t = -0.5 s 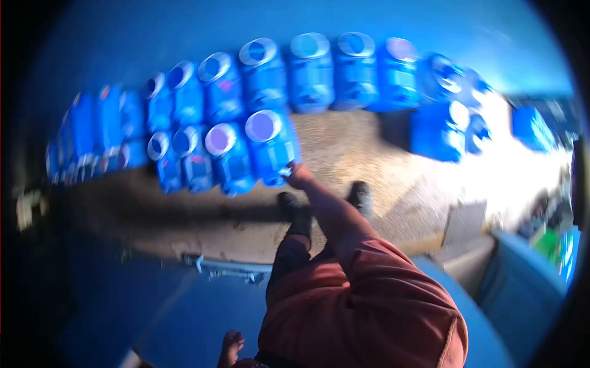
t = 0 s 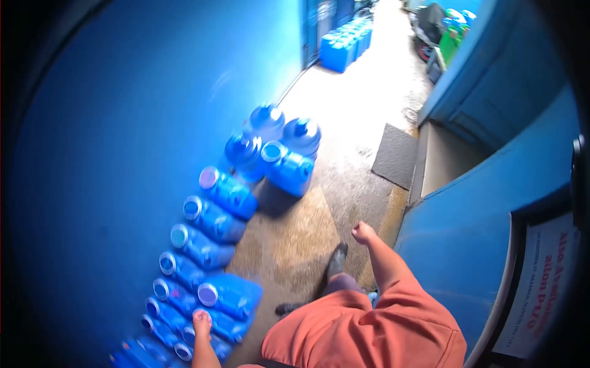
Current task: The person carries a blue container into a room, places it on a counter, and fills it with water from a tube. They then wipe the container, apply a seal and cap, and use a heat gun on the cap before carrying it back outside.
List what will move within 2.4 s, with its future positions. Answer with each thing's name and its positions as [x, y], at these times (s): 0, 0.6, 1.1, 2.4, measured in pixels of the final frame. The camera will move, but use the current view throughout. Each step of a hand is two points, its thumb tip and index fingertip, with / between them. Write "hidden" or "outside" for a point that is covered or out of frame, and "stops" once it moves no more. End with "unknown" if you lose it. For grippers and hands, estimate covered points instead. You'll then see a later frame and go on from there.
left hand: [206, 312]/[203, 311] [277, 230]/[266, 228] [364, 90]/[358, 87] [495, 123]/[492, 120]
right hand: [351, 231]/[356, 229] [410, 226]/[411, 228] [444, 165]/[445, 168] [501, 181]/[499, 183]

